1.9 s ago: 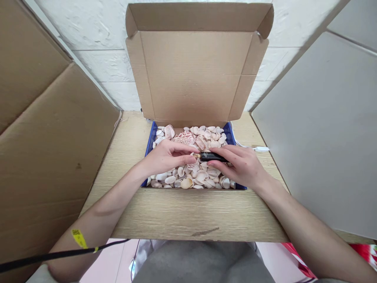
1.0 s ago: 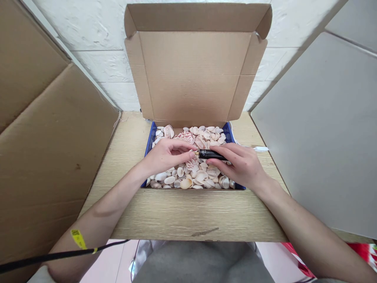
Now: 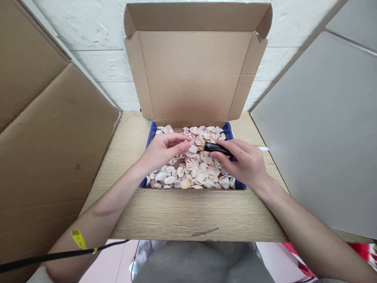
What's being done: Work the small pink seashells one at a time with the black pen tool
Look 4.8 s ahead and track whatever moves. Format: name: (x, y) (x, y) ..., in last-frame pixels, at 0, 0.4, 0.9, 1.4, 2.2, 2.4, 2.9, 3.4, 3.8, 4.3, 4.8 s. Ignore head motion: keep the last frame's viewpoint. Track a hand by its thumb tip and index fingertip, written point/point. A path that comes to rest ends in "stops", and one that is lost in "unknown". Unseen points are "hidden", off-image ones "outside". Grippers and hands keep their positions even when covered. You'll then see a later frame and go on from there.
small pink-purple seashell: (188, 141) (189, 141) (188, 141) (189, 141) (192, 148) (192, 149) stops
left hand: (194, 145)/(193, 142) (193, 145)/(193, 140) (193, 145)/(192, 141) (192, 144)/(192, 141) (196, 151)/(195, 147) (195, 152)/(194, 148) stops

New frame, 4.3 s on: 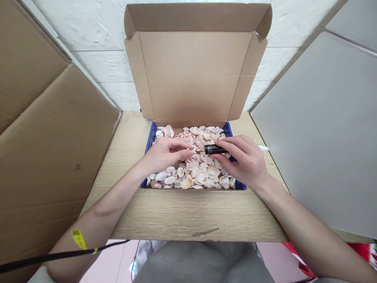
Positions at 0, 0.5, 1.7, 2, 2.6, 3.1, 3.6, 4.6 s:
black pen-shaped rotary tool: (216, 149) (217, 151) (212, 155) (212, 156) (212, 157) (213, 155) (223, 145) (224, 144)
small pink-purple seashell: (192, 151) (192, 151) (191, 153) (191, 153) (192, 155) (193, 152) (184, 142) (175, 151)
left hand: (195, 153)/(194, 151) (196, 154)/(195, 151) (196, 158)/(196, 152) (196, 159)/(198, 150) (197, 161)/(199, 153) (197, 158)/(199, 149) (187, 137)/(189, 136) (175, 134)/(181, 127)
right hand: (213, 154)/(213, 145) (212, 155)/(214, 146) (210, 160)/(208, 149) (209, 162)/(206, 149) (209, 164)/(206, 151) (210, 161)/(208, 149) (217, 148)/(218, 139) (218, 147)/(219, 138)

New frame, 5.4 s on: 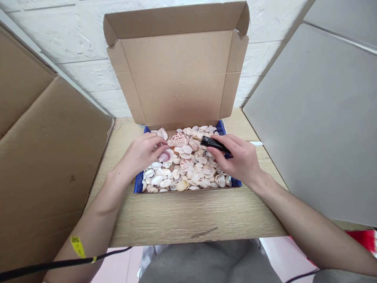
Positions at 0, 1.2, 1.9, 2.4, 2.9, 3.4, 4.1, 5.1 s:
small pale pink-white seashell: hidden (164, 134) (176, 151) (179, 148) (180, 146) (180, 147) (180, 148) (178, 153)
left hand: (167, 145)/(166, 147) (173, 144)/(168, 147) (178, 143)/(173, 146) (179, 151)/(176, 145) (181, 148)/(183, 142) (185, 151)/(185, 142) (182, 153)/(186, 139) (181, 150)/(187, 143)
right hand: (209, 148)/(210, 139) (209, 149)/(209, 140) (205, 154)/(205, 144) (206, 153)/(205, 143) (206, 152)/(204, 141) (207, 150)/(205, 140) stops

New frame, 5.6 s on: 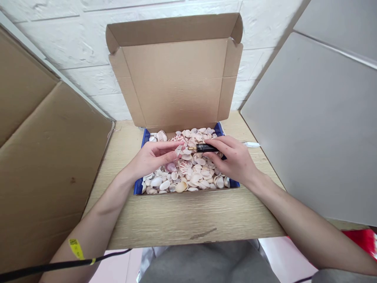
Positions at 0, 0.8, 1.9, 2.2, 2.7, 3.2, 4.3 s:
left hand: (181, 154)/(185, 143) (183, 161)/(185, 148) stops

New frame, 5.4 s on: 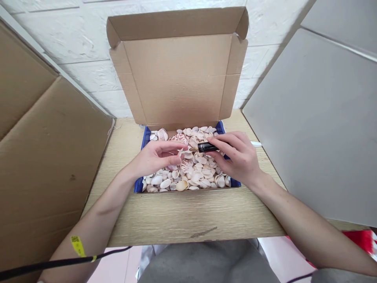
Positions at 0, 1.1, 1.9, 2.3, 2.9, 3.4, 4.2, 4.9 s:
black pen-shaped rotary tool: (210, 147) (207, 154) (206, 155) (205, 155) (207, 153) (210, 149) (211, 145) (212, 147)
small pale pink-white seashell: (180, 153) (183, 155) (185, 157) (187, 156) (187, 152) (181, 147) (178, 142) (181, 147)
left hand: (186, 160)/(188, 148) (187, 166)/(190, 149) (189, 166)/(193, 152) (189, 161)/(192, 156) (187, 162)/(193, 145) (185, 153)/(188, 141) (184, 148)/(185, 140) (186, 154)/(188, 142)
right hand: (209, 150)/(206, 142) (202, 159)/(203, 149) (202, 161)/(203, 150) (202, 161)/(203, 150) (203, 159)/(204, 147) (205, 154)/(207, 144) (206, 151)/(207, 140) (208, 149)/(208, 143)

